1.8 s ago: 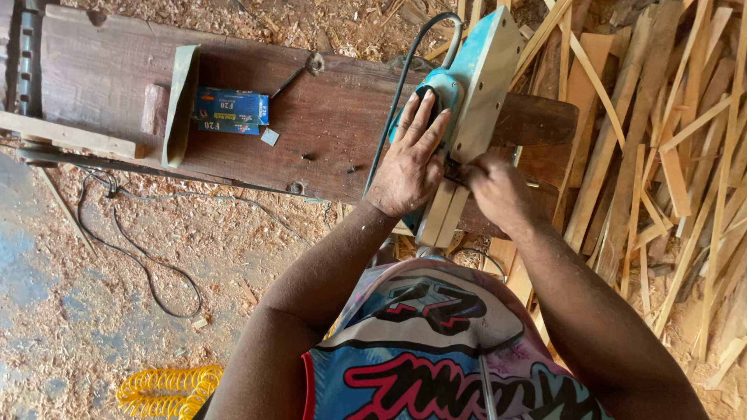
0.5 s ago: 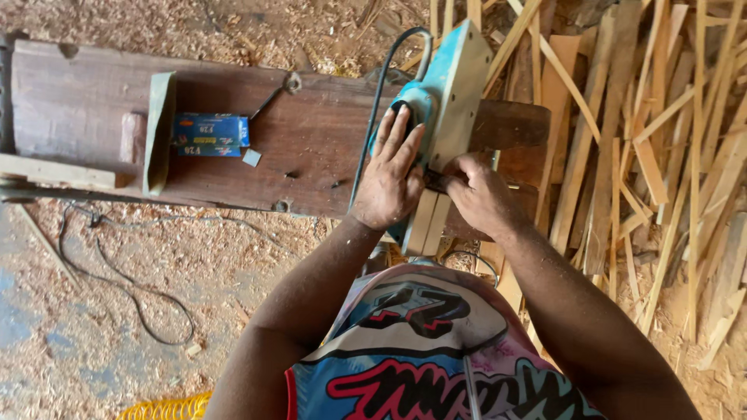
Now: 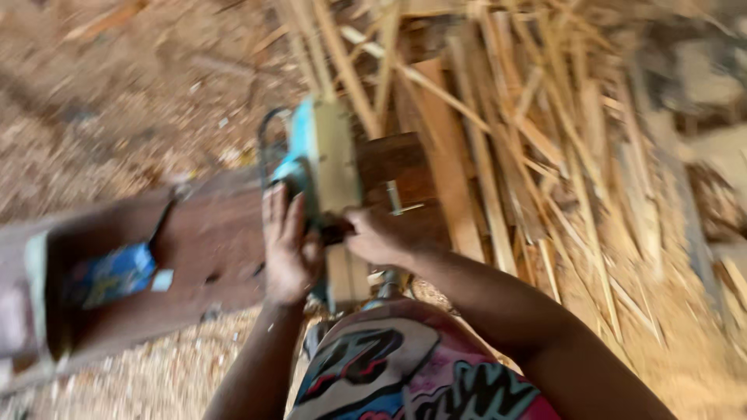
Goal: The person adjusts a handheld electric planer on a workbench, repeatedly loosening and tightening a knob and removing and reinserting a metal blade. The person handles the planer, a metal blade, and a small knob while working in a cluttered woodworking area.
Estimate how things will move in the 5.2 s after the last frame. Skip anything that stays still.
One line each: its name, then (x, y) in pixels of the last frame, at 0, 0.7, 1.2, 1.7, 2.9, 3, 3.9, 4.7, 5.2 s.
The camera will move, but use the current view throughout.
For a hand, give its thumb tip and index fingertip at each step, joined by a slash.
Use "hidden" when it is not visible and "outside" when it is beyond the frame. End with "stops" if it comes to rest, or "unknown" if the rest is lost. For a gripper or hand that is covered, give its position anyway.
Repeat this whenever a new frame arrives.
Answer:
left hand: (308, 233)/(299, 196) (312, 235)/(301, 200) (310, 236)/(299, 200) (306, 236)/(297, 199) (308, 238)/(298, 201) (308, 239)/(299, 201) (314, 243)/(304, 206) stops
right hand: (339, 232)/(338, 231) (347, 243)/(351, 244) (345, 240)/(352, 240) (342, 239)/(346, 238) (346, 240)/(352, 243) (347, 239)/(351, 239) (356, 240)/(358, 234) (362, 239)/(359, 239) (362, 233)/(362, 226)

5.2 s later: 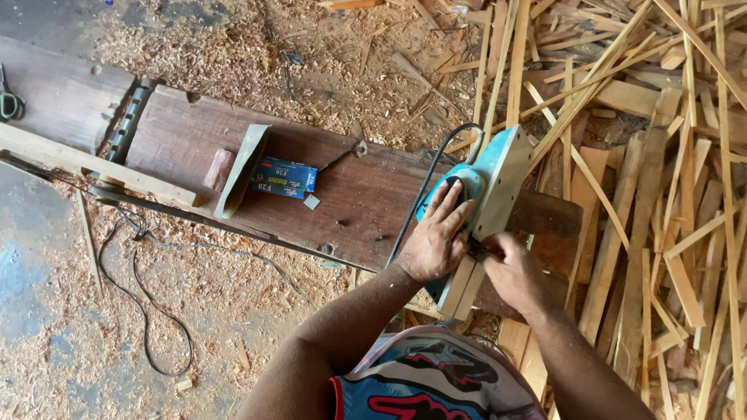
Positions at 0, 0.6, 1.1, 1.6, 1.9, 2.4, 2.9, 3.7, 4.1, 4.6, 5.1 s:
left hand: (458, 238)/(468, 200) (460, 238)/(469, 200) (460, 238)/(470, 200) (460, 237)/(471, 199) (459, 239)/(473, 198) (460, 238)/(474, 199) (461, 241)/(476, 206) (369, 190)/(375, 190) (351, 192)/(350, 194) (365, 195)/(369, 192) (392, 200)/(395, 177)
right hand: (485, 253)/(485, 248) (490, 252)/(487, 248) (495, 251)/(490, 255) (486, 253)/(483, 253) (487, 252)/(486, 252) (487, 247)/(488, 247) (492, 229)/(492, 240) (484, 220)/(482, 228) (471, 227)/(476, 234) (470, 228)/(477, 234) (471, 228)/(479, 241)

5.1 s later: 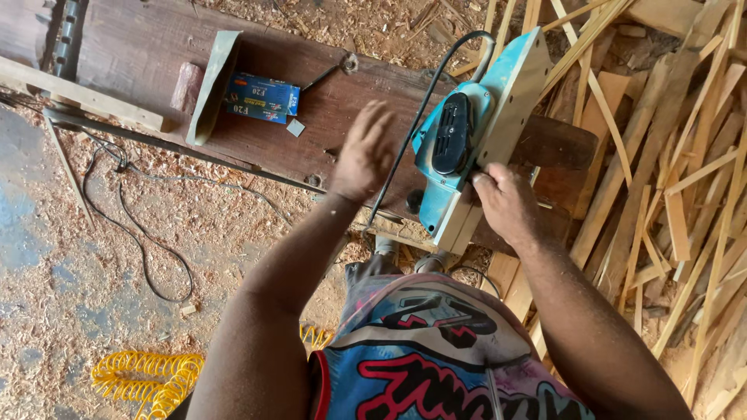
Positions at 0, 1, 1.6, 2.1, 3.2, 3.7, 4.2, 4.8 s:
left hand: (389, 142)/(393, 113) (454, 163)/(466, 117) stops
right hand: (477, 177)/(485, 192) (482, 180)/(478, 179) (482, 183)/(475, 177) (479, 180)/(475, 179) stops

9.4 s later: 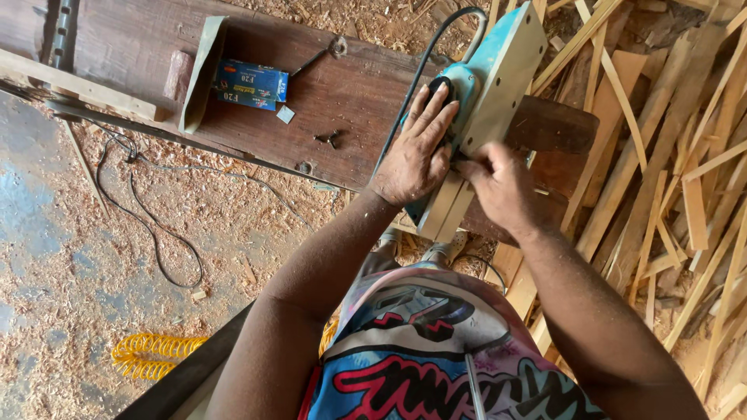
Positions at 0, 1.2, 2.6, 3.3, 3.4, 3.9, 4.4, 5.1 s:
metal blade clamp plate with holes: hidden hidden (457, 170) (458, 169) (459, 167) (454, 169) (447, 171) (502, 197)
left hand: (439, 152)/(451, 102) (372, 147)/(380, 135) (458, 196)/(450, 149) (452, 199)/(452, 150) (453, 206)/(458, 160) (459, 197)/(450, 147) (446, 199)/(439, 150) (436, 191)/(446, 142)
right hand: (465, 165)/(475, 167) (458, 141)/(466, 131) (479, 202)/(475, 175) (490, 188)/(477, 176) (490, 187)/(479, 177) (482, 186)/(471, 178) (483, 187)/(474, 182) (541, 196)/(527, 194)

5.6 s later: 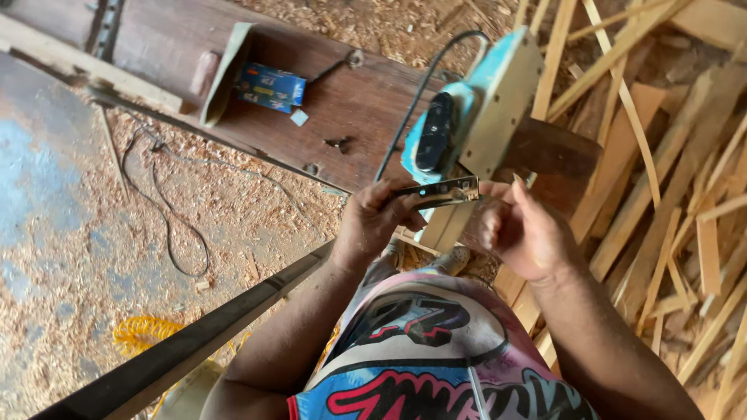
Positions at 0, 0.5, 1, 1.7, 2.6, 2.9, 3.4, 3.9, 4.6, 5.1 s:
metal blade clamp plate with holes: (441, 192) (378, 126) (400, 125) (393, 130) (393, 130) (393, 130) (393, 130) (401, 120) (541, 167) (490, 197)
thin metal planer blade: hidden (500, 195) (483, 192) (471, 184) (468, 187) (463, 184) (473, 188) (476, 180) (471, 183) (468, 185)
left hand: (413, 199)/(418, 185) (358, 148)/(363, 137) (405, 145)/(399, 115) (442, 171)/(450, 117) (442, 168)/(449, 121) (440, 170)/(453, 120) (450, 173)/(454, 122) (396, 130)/(388, 103) (493, 183)/(502, 149) (436, 182)/(443, 126)
right hand: (522, 183)/(484, 190) (529, 201)/(513, 196) (498, 204)/(493, 199) (476, 200)/(480, 189) (483, 204)/(479, 185) (483, 200)/(482, 182) (485, 201)/(482, 187) (488, 207)/(488, 187) (542, 175)/(512, 174) (490, 198)/(495, 193)

